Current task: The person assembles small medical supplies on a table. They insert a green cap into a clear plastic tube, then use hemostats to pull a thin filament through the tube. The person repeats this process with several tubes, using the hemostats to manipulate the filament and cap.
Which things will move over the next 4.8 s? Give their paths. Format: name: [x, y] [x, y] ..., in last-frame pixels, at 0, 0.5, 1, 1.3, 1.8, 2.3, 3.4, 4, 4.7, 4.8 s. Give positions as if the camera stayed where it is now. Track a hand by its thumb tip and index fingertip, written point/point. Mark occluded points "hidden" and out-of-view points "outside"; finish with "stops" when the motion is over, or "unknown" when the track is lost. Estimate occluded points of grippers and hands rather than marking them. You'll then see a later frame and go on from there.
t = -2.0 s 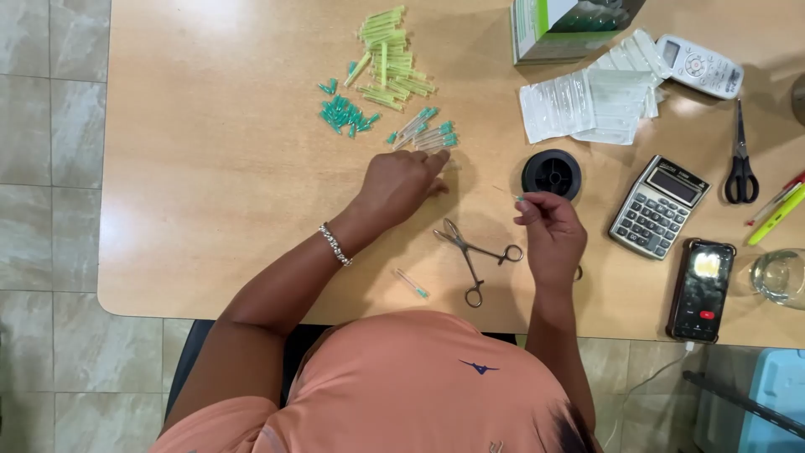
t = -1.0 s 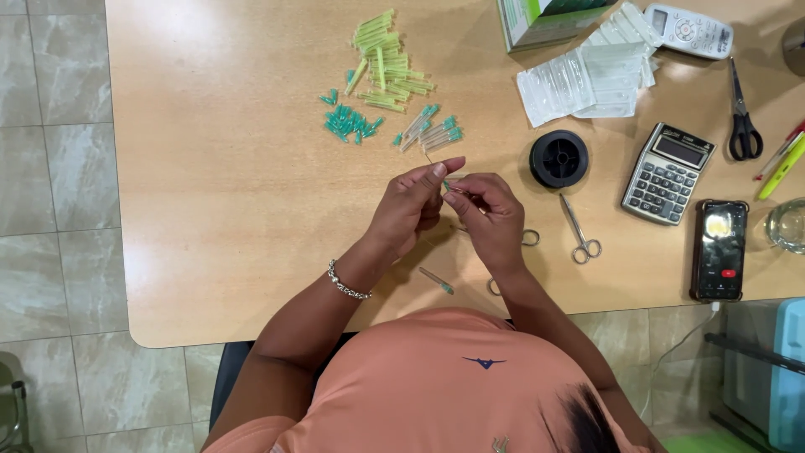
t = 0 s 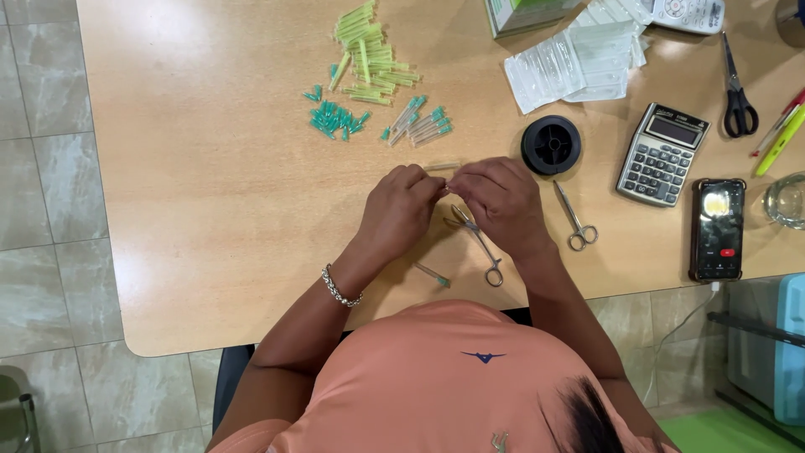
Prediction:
thin yellowish filament: [444, 175] [459, 188] [464, 184] [459, 202] stops
left hand: [442, 190]/[442, 183] [428, 171]/[437, 169] [424, 164]/[424, 170] [427, 171]/[429, 172] [428, 174]/[431, 174] [430, 175]/[434, 175] stops
right hand: [453, 182]/[453, 186] [462, 174]/[464, 175] [469, 178]/[471, 177] [475, 184]/[471, 186] [476, 187]/[472, 193] [476, 189]/[472, 193] [475, 190]/[472, 195] stops

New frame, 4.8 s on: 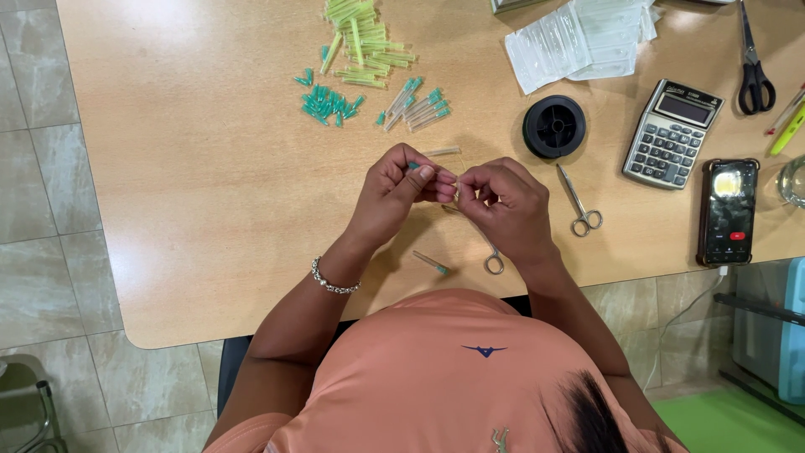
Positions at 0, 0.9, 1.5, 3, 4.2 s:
green needle hub: [413, 165] [415, 167] [410, 160] [411, 154] [443, 175]
left hand: [429, 167]/[433, 167] [431, 169]/[435, 169] [426, 161]/[431, 154] [424, 160]/[423, 153] [453, 180]/[447, 178]
right hand: [466, 180]/[464, 183] [456, 181]/[459, 166] [461, 180]/[464, 177] [443, 191]/[454, 171] [448, 201]/[471, 168]

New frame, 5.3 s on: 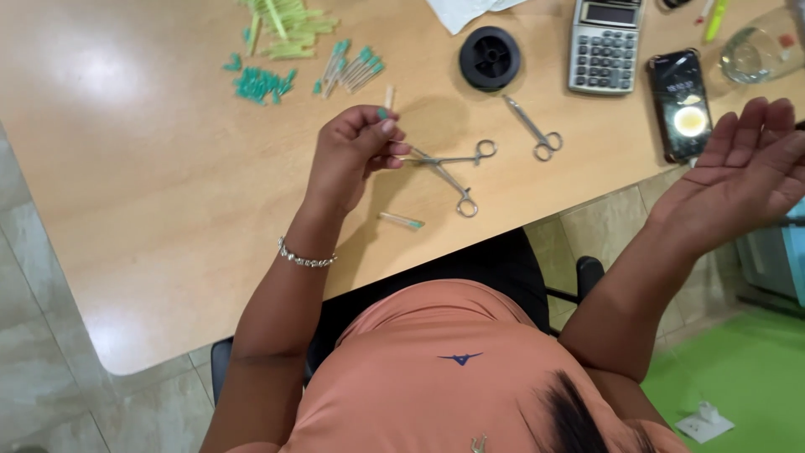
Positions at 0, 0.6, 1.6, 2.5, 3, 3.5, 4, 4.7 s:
green needle hub: [382, 115] [405, 132] [398, 117] [398, 120] stops
thin yellowish filament: hidden hidden [416, 82] [451, 85] [465, 60] [466, 52] [457, 74] [458, 71]
left hand: [393, 126]/[393, 119] [415, 144]/[413, 142] [406, 129]/[409, 124] [405, 130]/[406, 126] stops
right hand: [796, 140]/[802, 124] [412, 119]/[400, 110] [412, 59]/[416, 61] [394, 99]/[397, 97] [411, 70]/[412, 73] [415, 62]/[418, 65] [400, 100]/[401, 101] [399, 99]/[402, 106]

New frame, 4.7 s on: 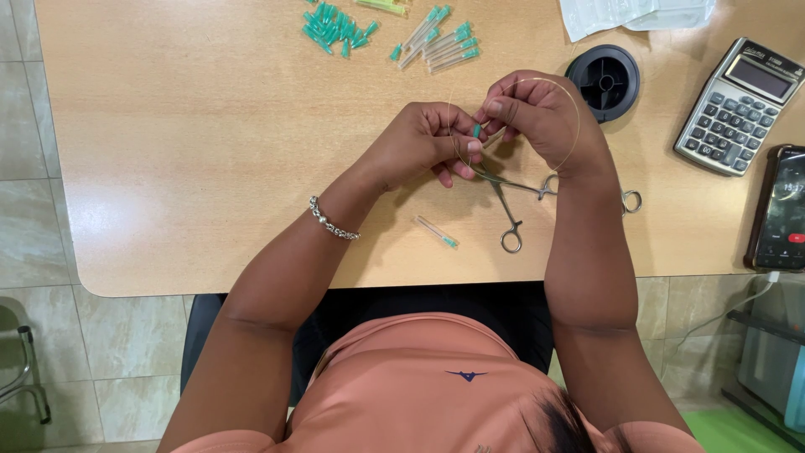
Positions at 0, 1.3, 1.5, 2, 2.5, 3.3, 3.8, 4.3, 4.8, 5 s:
green needle hub: [477, 131] [438, 108] [408, 65] [436, 78] [440, 82] [473, 112] [469, 114] [467, 118] stops
steel hemostat: [504, 196] [504, 196] [504, 196] [505, 205] [500, 205] [475, 180] [475, 168] [474, 170] stops
thin yellowish filament: [569, 96] hidden hidden [357, 84] [354, 80] [371, 72] stops
left hand: [479, 146]/[480, 140] [434, 98]/[439, 97] [401, 70]/[402, 58] [430, 86]/[428, 73] [432, 86]/[435, 77] [462, 114]/[462, 108] [463, 117]/[463, 109] [465, 119]/[466, 122] [465, 120]/[468, 122] [467, 122]/[472, 126]
right hand: [486, 103]/[486, 112] [502, 187]/[515, 189] [527, 229]/[543, 177] [526, 256]/[532, 207] [521, 247]/[534, 203] [450, 238]/[445, 209] [445, 211]/[457, 214] [442, 215]/[456, 214] [442, 211]/[455, 216] [451, 221]/[460, 225]

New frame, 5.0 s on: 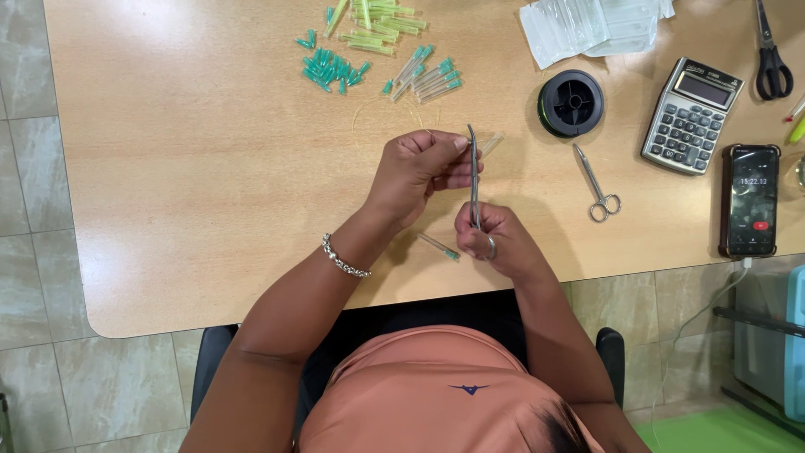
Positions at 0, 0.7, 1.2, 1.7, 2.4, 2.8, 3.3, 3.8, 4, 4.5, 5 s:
green needle hub: [467, 141] [466, 141] [466, 134] [462, 127] [467, 135] [458, 125] [438, 104] [258, 72] [141, 115] [16, 174] [332, 94]
steel hemostat: [475, 190] [467, 188] [478, 210] [501, 212] [486, 208] stops
thin yellowish filament: [377, 104] [380, 108] [377, 110] [377, 109] [373, 112] [377, 106] [491, 80] hidden hidden hidden [444, 110]
left hand: [466, 142]/[470, 145] [466, 143]/[463, 145] [462, 133]/[466, 134] [455, 129]/[464, 131] [458, 134]/[466, 141] [452, 125]/[457, 137] [435, 105]/[434, 114] [253, 76]/[259, 70] [139, 115]/[141, 112] [9, 173]/[17, 176] [330, 106]/[325, 75]
right hand: [457, 234]/[464, 238] [437, 215]/[464, 223] [450, 264]/[464, 227] [511, 260]/[524, 189] [490, 155]/[498, 138] [463, 124]/[467, 117] [562, 48]/[562, 60] [659, 30]/[653, 33] [666, 32]/[658, 33] [696, 42]/[690, 46] [512, 71]/[511, 72]

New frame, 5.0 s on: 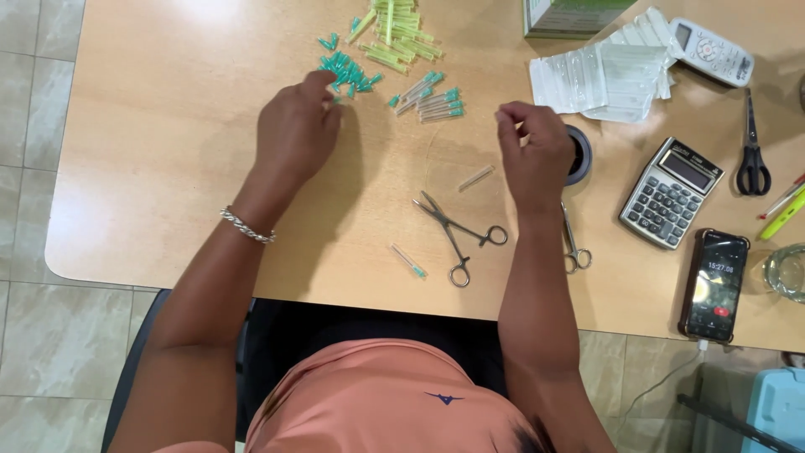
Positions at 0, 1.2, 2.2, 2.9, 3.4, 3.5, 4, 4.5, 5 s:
thin yellowish filament: [434, 136] [455, 155] [457, 173] stops
left hand: [330, 108]/[332, 79] [449, 158]/[449, 155] [455, 176]/[456, 172] [454, 173]/[457, 170] [453, 174]/[455, 169] [454, 175]/[455, 172] [453, 180]/[454, 171] [453, 181]/[454, 173] [458, 185]/[456, 175]
right hand: [502, 114]/[501, 115] [473, 134]/[461, 132] [466, 148]/[465, 152] [465, 147]/[464, 152] [463, 144]/[462, 152] [463, 144]/[462, 152] stops

